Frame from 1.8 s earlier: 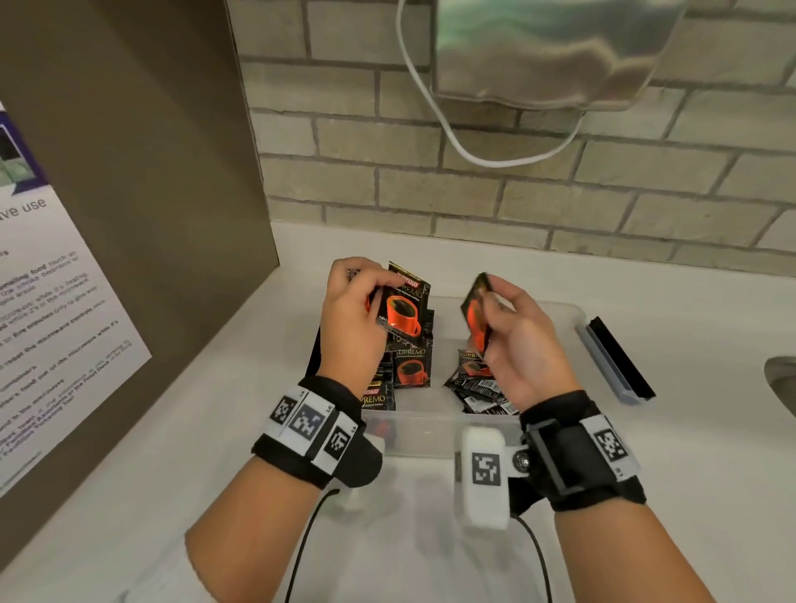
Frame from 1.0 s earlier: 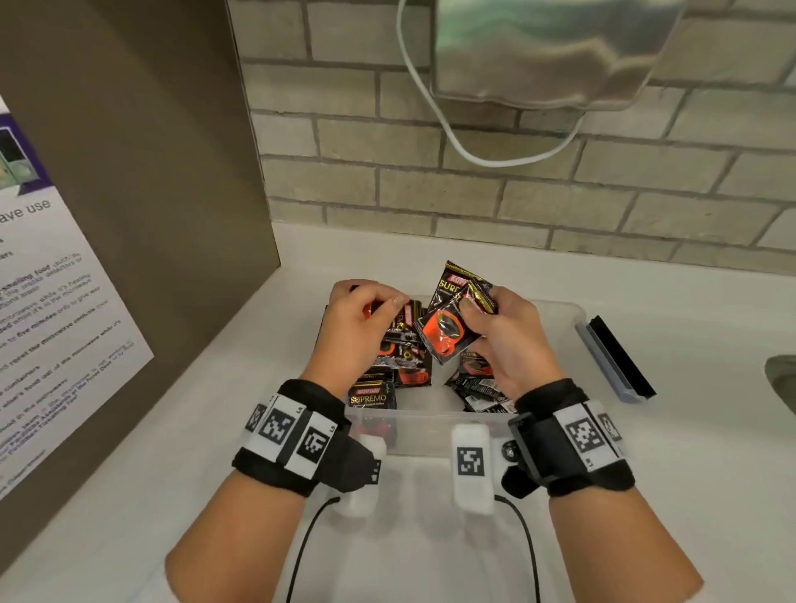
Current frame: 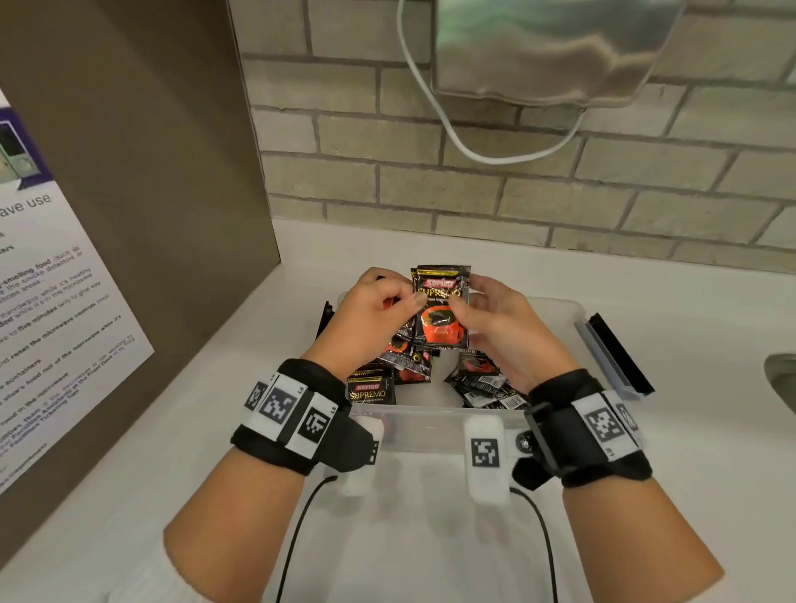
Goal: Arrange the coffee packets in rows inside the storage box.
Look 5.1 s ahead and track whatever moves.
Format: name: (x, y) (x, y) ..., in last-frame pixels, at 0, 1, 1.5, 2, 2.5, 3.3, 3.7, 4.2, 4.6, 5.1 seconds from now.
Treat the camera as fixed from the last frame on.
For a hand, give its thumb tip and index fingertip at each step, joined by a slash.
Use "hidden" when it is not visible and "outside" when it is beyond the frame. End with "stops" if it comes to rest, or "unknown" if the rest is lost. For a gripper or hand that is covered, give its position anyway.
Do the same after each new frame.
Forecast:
bunch of black and red coffee packets: (438, 311) (420, 306) (419, 312) (417, 292) (395, 290) (397, 332) (406, 317) (408, 307) (443, 310) (438, 296)
left hand: (423, 298)/(420, 313) (410, 323)/(418, 304) (415, 313)/(432, 301) (425, 316)/(396, 267) (403, 309)/(384, 279) (408, 310)/(401, 300) (368, 289)/(371, 276) (396, 293)/(392, 274) (405, 296)/(424, 256) (439, 336)/(444, 279)
right hand: (442, 303)/(448, 277) (427, 311)/(427, 302) (432, 306)/(458, 291) (416, 293)/(430, 315) (478, 295)/(479, 292) (420, 350)/(412, 341) (441, 331)/(436, 323) (422, 319)/(409, 296) (449, 306)/(446, 291) (441, 292)/(431, 287)

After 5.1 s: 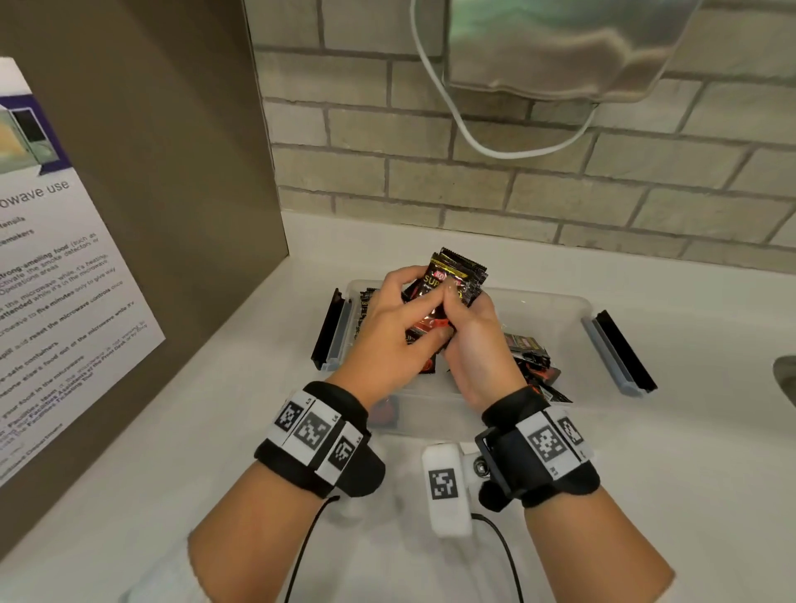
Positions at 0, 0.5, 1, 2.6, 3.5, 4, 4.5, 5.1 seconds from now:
bunch of black and red coffee packets: (445, 288) (402, 310) (405, 288) (418, 358) stops
left hand: (446, 328)/(452, 271) (425, 290)/(423, 267) (423, 257)/(402, 243) (362, 325)/(348, 295) (377, 313)/(392, 301) (382, 311)/(393, 293) (384, 326)/(410, 341) (385, 309)/(410, 332)
right hand: (449, 284)/(438, 280) (411, 302)/(403, 306) (449, 263)/(433, 262) (421, 364)/(423, 348) (413, 349)/(411, 357) (423, 352)/(419, 357) (424, 355)/(428, 360) (429, 342)/(432, 359)

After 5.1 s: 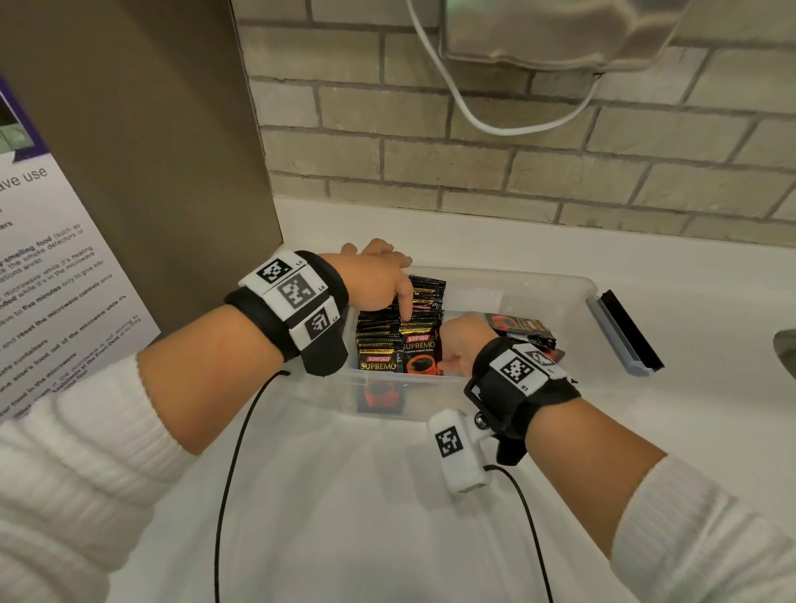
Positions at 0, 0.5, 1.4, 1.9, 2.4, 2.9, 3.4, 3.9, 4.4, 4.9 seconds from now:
bunch of black and red coffee packets: (520, 328) (520, 328) (499, 329) (504, 282) (451, 269) (432, 279) (405, 275) (434, 283) (433, 263) (425, 276)
left hand: (386, 295)/(413, 318) (362, 329)/(372, 309) (361, 350)/(383, 312) (389, 316)/(397, 287) (454, 279)/(460, 263) (424, 288)/(427, 262) (404, 280)/(396, 261) (424, 289)/(401, 261) (428, 266)/(400, 241) (433, 279)/(416, 251)
right hand: (432, 327)/(435, 345) (533, 323)/(540, 303) (525, 334)/(515, 323) (503, 288)/(497, 276) (456, 261)/(452, 256) (442, 284)/(449, 270) (484, 254)/(469, 286) (470, 275)/(462, 268) (474, 270)/(471, 269) (438, 301)/(444, 290)

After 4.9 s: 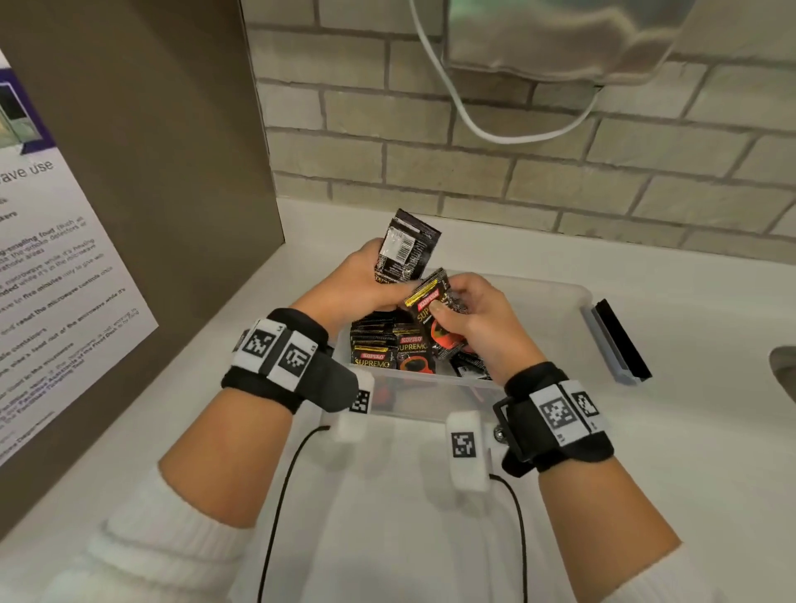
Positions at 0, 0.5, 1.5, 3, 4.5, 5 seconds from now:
bunch of black and red coffee packets: (419, 280) (427, 306) (432, 288) (412, 368) hidden hidden
bunch of black and red coffee packets: (468, 364) (468, 364) (468, 364) (468, 364) (468, 364) (486, 350)
left hand: (427, 283)/(412, 254) (403, 294)/(414, 278) (426, 284)/(421, 267) (381, 329)/(398, 299) (458, 385)/(469, 378) (456, 381)/(463, 374)
right hand: (431, 304)/(437, 293) (442, 290)/(421, 296) (456, 271)/(441, 264) (433, 358)/(435, 370) (493, 371)/(515, 346) (504, 367)/(499, 350)

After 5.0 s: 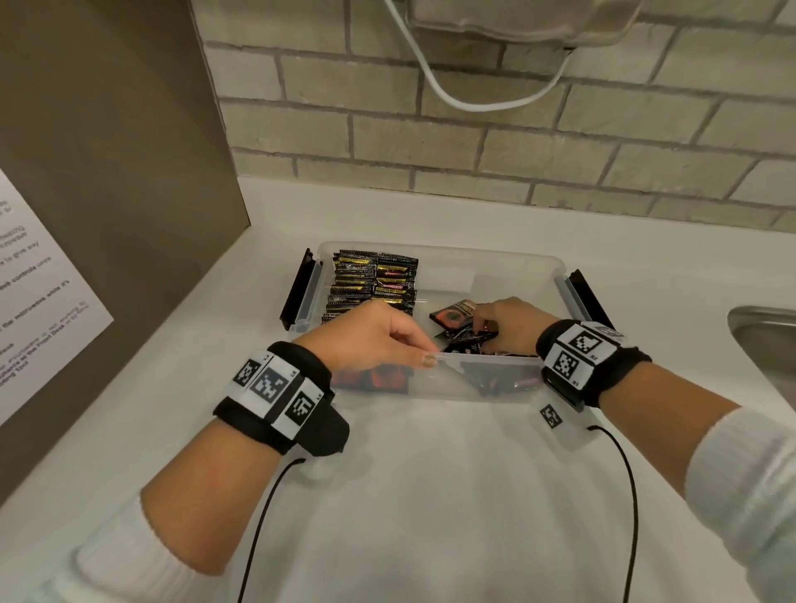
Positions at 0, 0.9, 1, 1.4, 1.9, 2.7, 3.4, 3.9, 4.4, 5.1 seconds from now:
bunch of black and red coffee packets: (464, 326) (456, 243) (431, 253) (415, 264) (415, 269) (417, 277) (418, 284) (400, 301) (413, 276) (422, 266)
left hand: (435, 359)/(442, 352) (462, 267)/(446, 252) (432, 262)/(425, 261) (366, 267)/(369, 259) (371, 279)/(386, 274) (370, 266)/(376, 272) (375, 264)/(375, 262) (401, 283)/(399, 280) (375, 281)/(366, 226) (382, 256)/(385, 237)
right hand: (482, 342)/(476, 325) (449, 262)/(445, 246) (430, 270)/(426, 258) (434, 276)/(429, 258) (441, 273)/(450, 249) (455, 278)/(465, 254) (453, 270)/(463, 232) (399, 310)/(405, 306) (461, 260)/(471, 251) (440, 257)/(440, 248)

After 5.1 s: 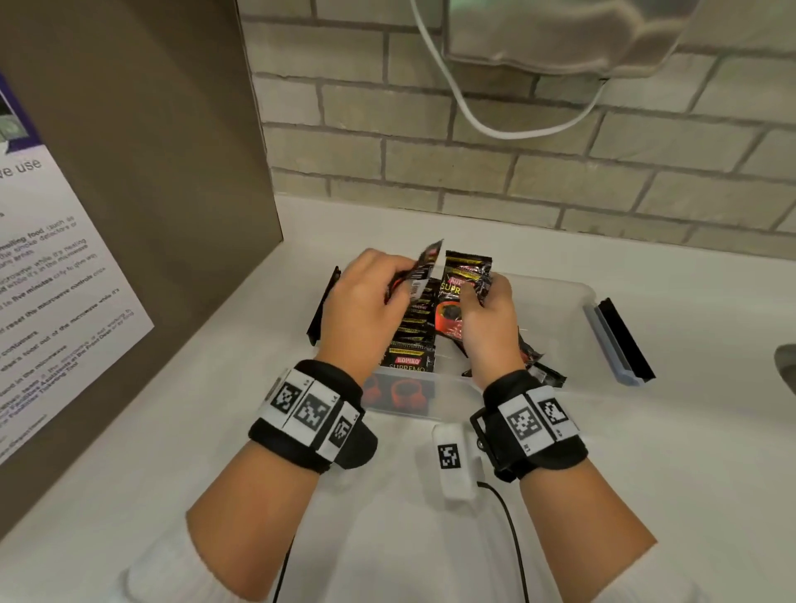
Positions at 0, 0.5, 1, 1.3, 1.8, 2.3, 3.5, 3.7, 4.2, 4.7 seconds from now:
bunch of black and red coffee packets: (448, 288) (468, 277) (438, 285) (434, 299) (434, 312) (433, 321) (414, 295) (424, 282) (426, 290) (426, 291)
left hand: (409, 278)/(412, 260) (454, 297)/(465, 269) (408, 278)/(400, 243) (416, 288)/(424, 256) (423, 281)/(423, 242) (428, 326)/(409, 275) (407, 310)/(411, 283) (398, 302)/(406, 262) (409, 307)/(400, 261) (439, 300)/(421, 297)
right hand: (465, 281)/(467, 272) (459, 278)/(457, 271) (453, 297)/(461, 266) (443, 310)/(445, 270) (435, 306)/(436, 271) (433, 314)/(429, 296) (423, 261)/(418, 269) (459, 248)/(451, 261) (452, 248)/(445, 258) (430, 280)/(425, 274)

